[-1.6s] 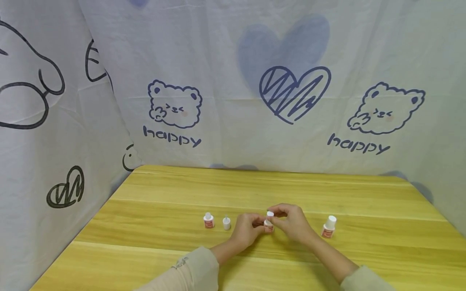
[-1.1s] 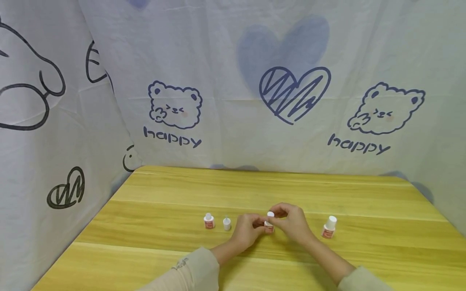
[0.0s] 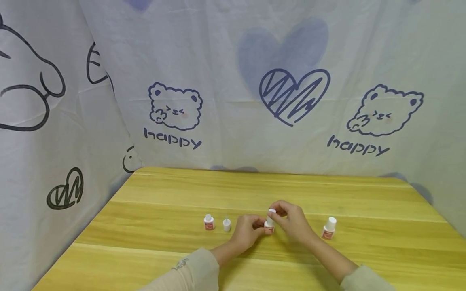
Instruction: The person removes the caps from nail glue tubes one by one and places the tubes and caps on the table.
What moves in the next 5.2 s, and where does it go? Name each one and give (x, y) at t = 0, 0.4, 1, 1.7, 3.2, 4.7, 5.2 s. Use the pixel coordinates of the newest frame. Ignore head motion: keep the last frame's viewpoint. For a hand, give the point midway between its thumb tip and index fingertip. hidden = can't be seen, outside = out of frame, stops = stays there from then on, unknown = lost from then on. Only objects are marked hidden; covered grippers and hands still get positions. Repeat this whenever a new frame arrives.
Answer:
white nail glue cap with brush: (272, 213) (271, 213) (271, 215) (271, 215) (274, 212) (285, 211) (288, 211)
right hand: (264, 208) (265, 208) (264, 209) (265, 211) (268, 210) (280, 210) (281, 208)

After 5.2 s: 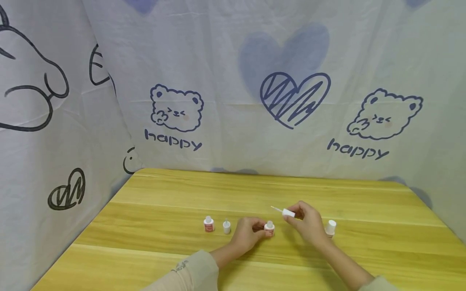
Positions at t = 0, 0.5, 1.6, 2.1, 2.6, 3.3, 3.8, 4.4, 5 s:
white nail glue cap with brush: (288, 213) (286, 218) (283, 224) (283, 228) stops
left hand: (268, 226) (268, 226) (268, 226) (268, 226) (268, 226) (268, 225) (268, 225) (270, 217) (284, 202)
right hand: (281, 211) (278, 214) (278, 218) (277, 223) (278, 225) (279, 225) (279, 225) (292, 215) (310, 202)

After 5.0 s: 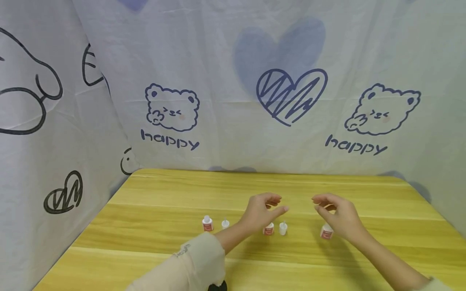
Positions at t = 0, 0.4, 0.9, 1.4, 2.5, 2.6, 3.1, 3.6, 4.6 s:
left hand: (282, 200) (294, 201) (309, 211) (317, 228) stops
right hand: (308, 200) (317, 204) (321, 210) (321, 213) stops

